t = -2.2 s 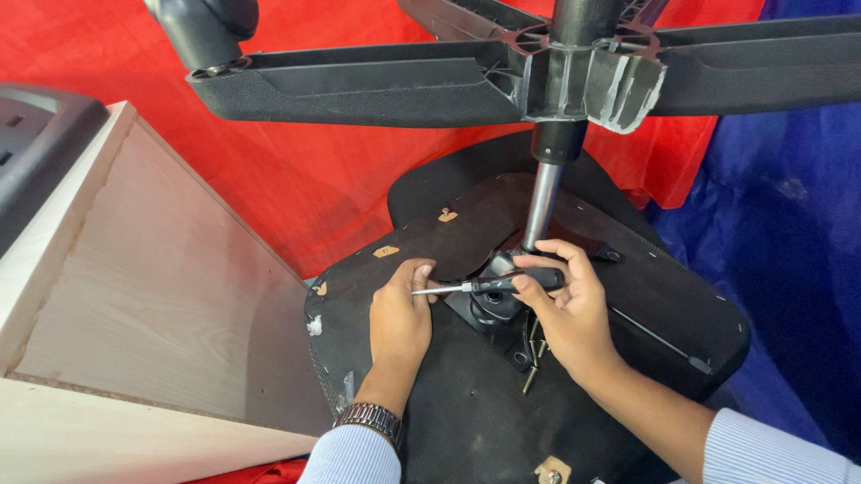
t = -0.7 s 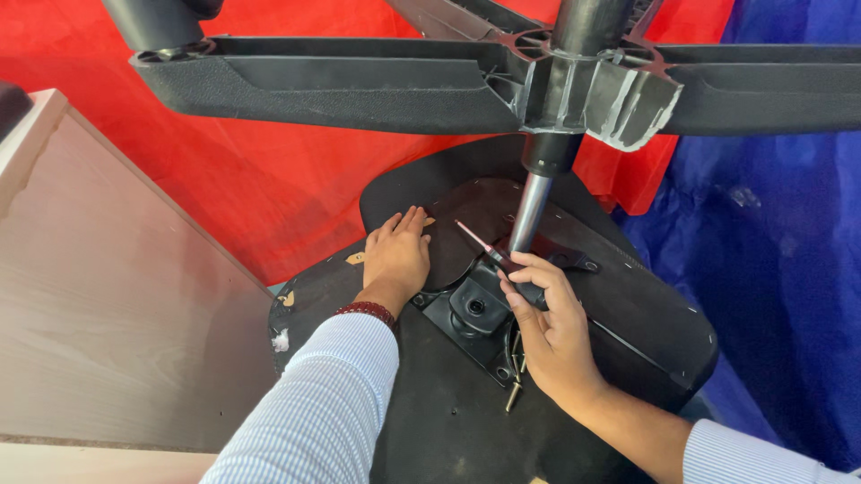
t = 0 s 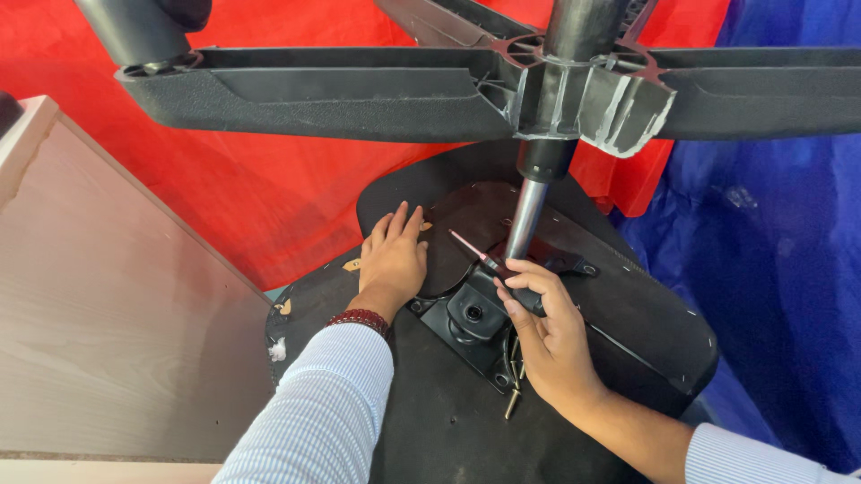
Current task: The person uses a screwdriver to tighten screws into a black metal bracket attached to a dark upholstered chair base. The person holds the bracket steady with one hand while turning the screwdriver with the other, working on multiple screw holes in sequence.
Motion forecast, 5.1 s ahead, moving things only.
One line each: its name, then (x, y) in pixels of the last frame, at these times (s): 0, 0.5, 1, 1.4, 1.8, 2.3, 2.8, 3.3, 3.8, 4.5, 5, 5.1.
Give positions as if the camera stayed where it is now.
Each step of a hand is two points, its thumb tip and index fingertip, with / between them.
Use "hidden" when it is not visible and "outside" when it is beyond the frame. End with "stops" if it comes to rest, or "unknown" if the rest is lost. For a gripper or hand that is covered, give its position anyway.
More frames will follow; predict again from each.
left hand: (423, 248)/(416, 209) (422, 246)/(419, 217) (416, 219)/(415, 215) (420, 221)/(415, 219) (413, 218)/(416, 215) (431, 225)/(403, 214) (418, 218)/(413, 218) (417, 223)/(419, 214) (424, 218)/(416, 221) (422, 223)/(418, 227) (427, 223)/(421, 219) (426, 221)/(420, 220)

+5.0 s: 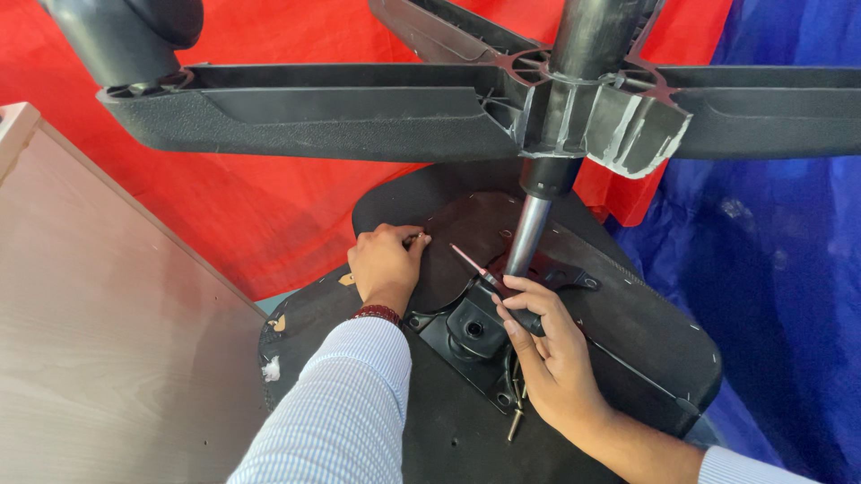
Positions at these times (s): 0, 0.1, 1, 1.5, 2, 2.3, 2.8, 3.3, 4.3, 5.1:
black-handled screwdriver: (500, 288) (500, 287) (498, 295) (501, 300) (501, 303) (503, 299) (498, 290) (515, 294) (506, 382) (512, 416)
left hand: (426, 237)/(419, 233) (425, 235)/(418, 234) (448, 297)/(434, 300) (413, 302)/(410, 292) (410, 276)/(404, 267) (412, 234)/(409, 228) (411, 224)/(408, 219) (426, 260)/(420, 258) (454, 400)/(450, 390) (433, 409)/(418, 402)
right hand: (509, 322)/(503, 302) (509, 321)/(503, 301) (509, 326)/(505, 305) (509, 327)/(508, 307) (511, 327)/(509, 304) (507, 322)/(508, 300) (506, 322)/(505, 300) (516, 320)/(529, 296) (545, 405)/(522, 379) (565, 347)/(543, 324)

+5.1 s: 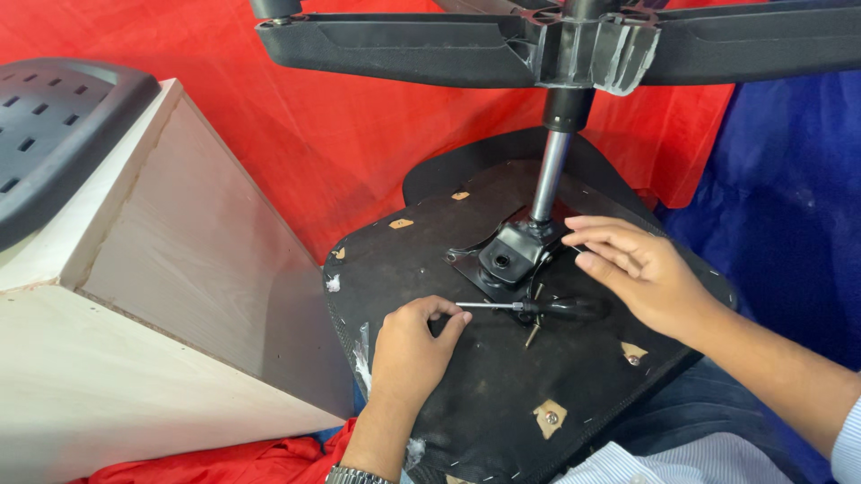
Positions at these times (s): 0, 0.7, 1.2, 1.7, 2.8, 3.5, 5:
black-handled screwdriver: (534, 308) (534, 308) (534, 308) (534, 308) (524, 308) (551, 221) (600, 217)
left hand: (468, 315)/(455, 313) (404, 220)/(452, 284) (492, 295)/(459, 269) (519, 330)/(484, 292) (482, 310)/(483, 305) (497, 257)/(502, 253) (441, 230)/(434, 227)
right hand: (584, 260)/(566, 245) (625, 194)/(599, 270) (582, 230)/(598, 186) (530, 227)/(531, 210) (559, 205)/(578, 160) (553, 219)/(548, 183) (596, 214)/(611, 193)

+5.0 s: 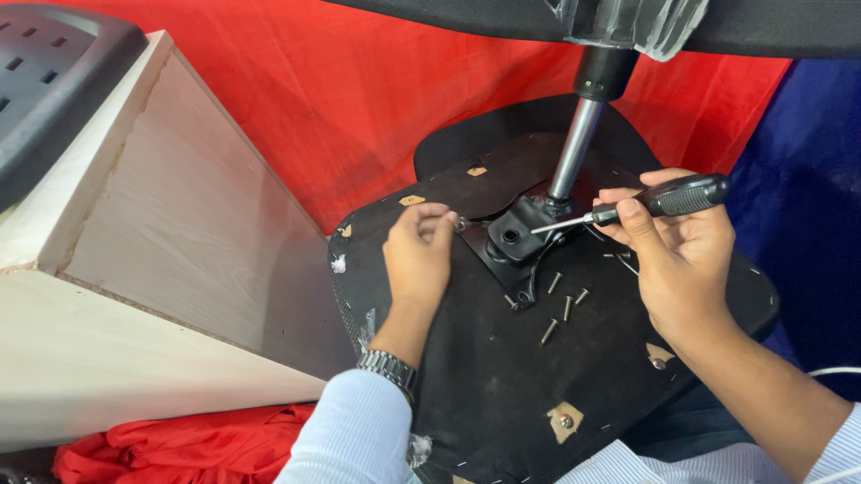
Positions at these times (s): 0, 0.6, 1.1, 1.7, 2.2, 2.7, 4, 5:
black-handled screwdriver: (632, 208) (617, 214) (551, 165) (530, 157) (632, 199) (627, 225) (613, 177) (507, 142)
small metal screw: hidden (403, 190) (406, 196) (405, 194) (425, 191) hidden hidden (405, 184)
left hand: (452, 214)/(444, 210) (404, 195)/(396, 185) (402, 196)/(403, 192) (401, 200)/(402, 197) (426, 199)/(424, 188) (442, 217)/(460, 237) (416, 231)/(418, 205) (409, 190)/(399, 171)
right hand: (627, 203)/(645, 180) (616, 211)/(630, 184) (545, 171)/(557, 140) (524, 160)/(545, 129) (655, 151)/(641, 136) (602, 175)/(593, 202) (620, 161)/(596, 140) (499, 146)/(514, 124)

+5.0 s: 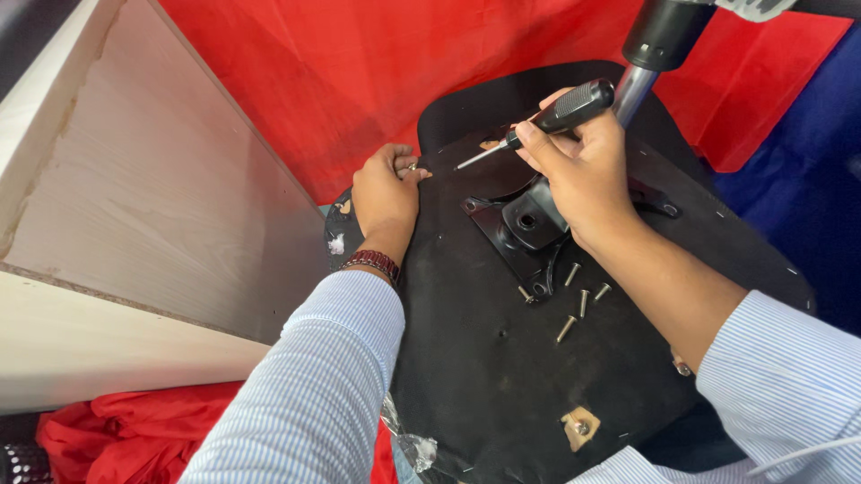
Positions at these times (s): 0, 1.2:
black-handled screwdriver: (535, 126) (737, 161)
small metal screw: (412, 167) (600, 266)
left hand: (416, 174)/(406, 152) (605, 277)/(600, 255)
right hand: (524, 130)/(543, 105) (742, 134)/(756, 122)

